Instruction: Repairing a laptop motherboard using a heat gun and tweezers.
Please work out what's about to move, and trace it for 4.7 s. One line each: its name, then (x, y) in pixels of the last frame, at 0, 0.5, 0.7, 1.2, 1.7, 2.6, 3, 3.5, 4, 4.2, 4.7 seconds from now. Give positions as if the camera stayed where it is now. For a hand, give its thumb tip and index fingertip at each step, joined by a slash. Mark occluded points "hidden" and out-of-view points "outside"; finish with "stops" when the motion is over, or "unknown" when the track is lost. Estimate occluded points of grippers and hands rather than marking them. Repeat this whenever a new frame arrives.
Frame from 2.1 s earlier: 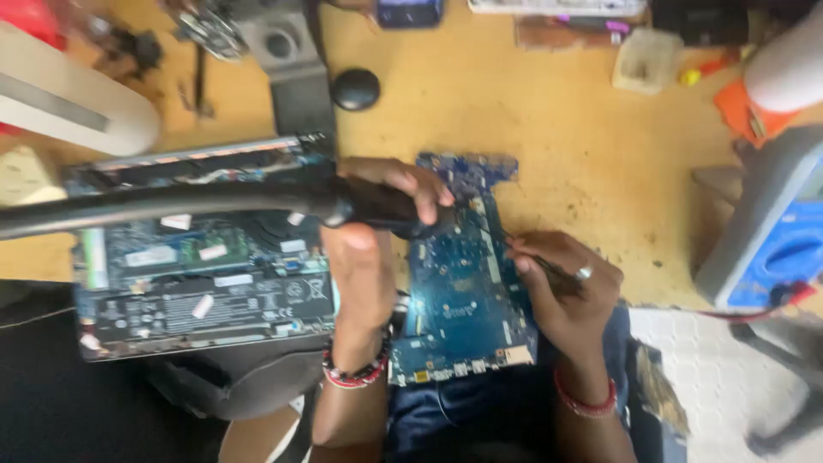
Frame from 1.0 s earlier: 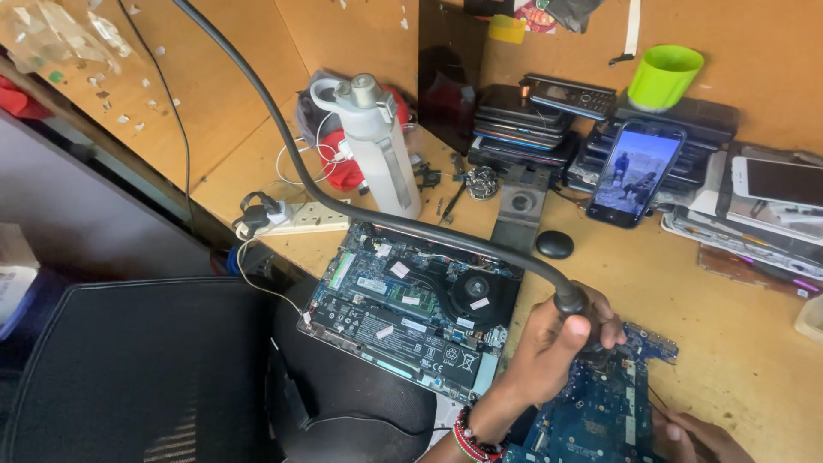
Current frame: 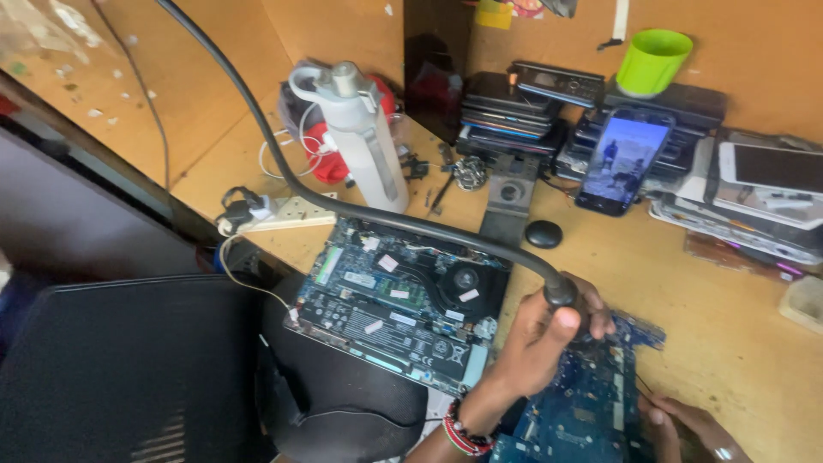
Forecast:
black heat gun with hose: (567, 306) (377, 268) (356, 262) (335, 251) (324, 253) (333, 248) (330, 247) stops
black tweezers: (657, 404) (507, 313) (502, 306) (499, 290) (487, 283) (475, 272) stops
left hand: (573, 312)/(598, 312) (368, 285)/(405, 249) (345, 281)/(388, 242) (322, 278)/(375, 228) (304, 287)/(364, 226) (313, 289)/(368, 223) (311, 285)/(366, 220) stops
right hand: (654, 420)/(657, 408) (487, 314)/(489, 302) (482, 305)/(483, 296) (484, 293)/(493, 283) (471, 286)/(479, 280) (466, 280)/(476, 276) (465, 279)/(476, 275) (464, 280)/(471, 279) stops

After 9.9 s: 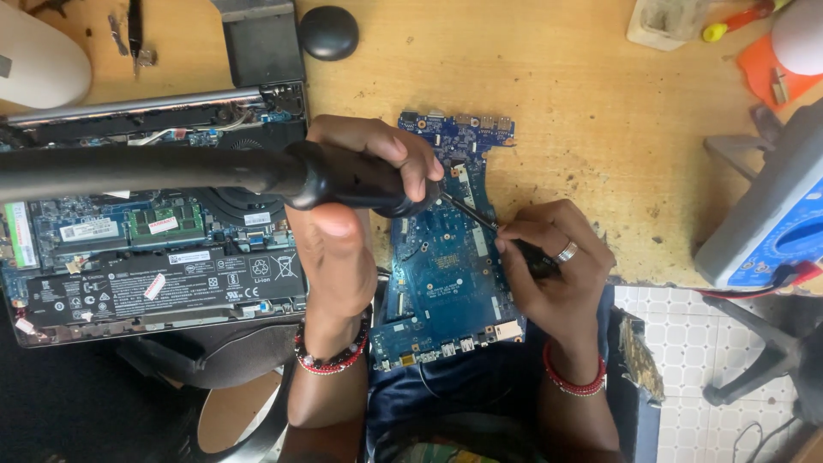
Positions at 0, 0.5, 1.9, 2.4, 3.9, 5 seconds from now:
left hand: (338, 220)/(394, 153) (336, 223)/(392, 155) (333, 220)/(390, 153) (331, 220)/(392, 153) (323, 221)/(384, 155) (322, 212)/(379, 151)

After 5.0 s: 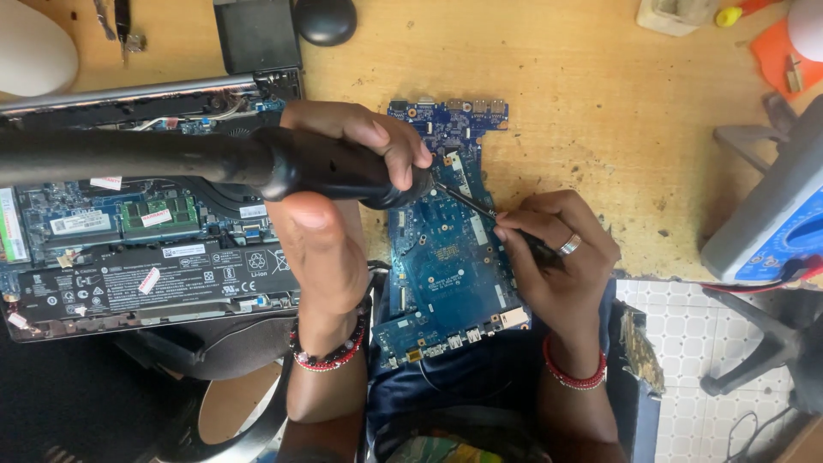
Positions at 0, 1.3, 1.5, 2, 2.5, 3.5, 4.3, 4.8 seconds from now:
black tweezers: (496, 217) (496, 213) (507, 213) (545, 208) (531, 212) (513, 214) stops
right hand: (493, 226)/(501, 221) (495, 220)/(501, 213) (503, 217)/(512, 202) (543, 215)/(560, 206) (530, 211)/(539, 205) (509, 217)/(512, 210) (498, 222)/(505, 211) (501, 218)/(507, 207)

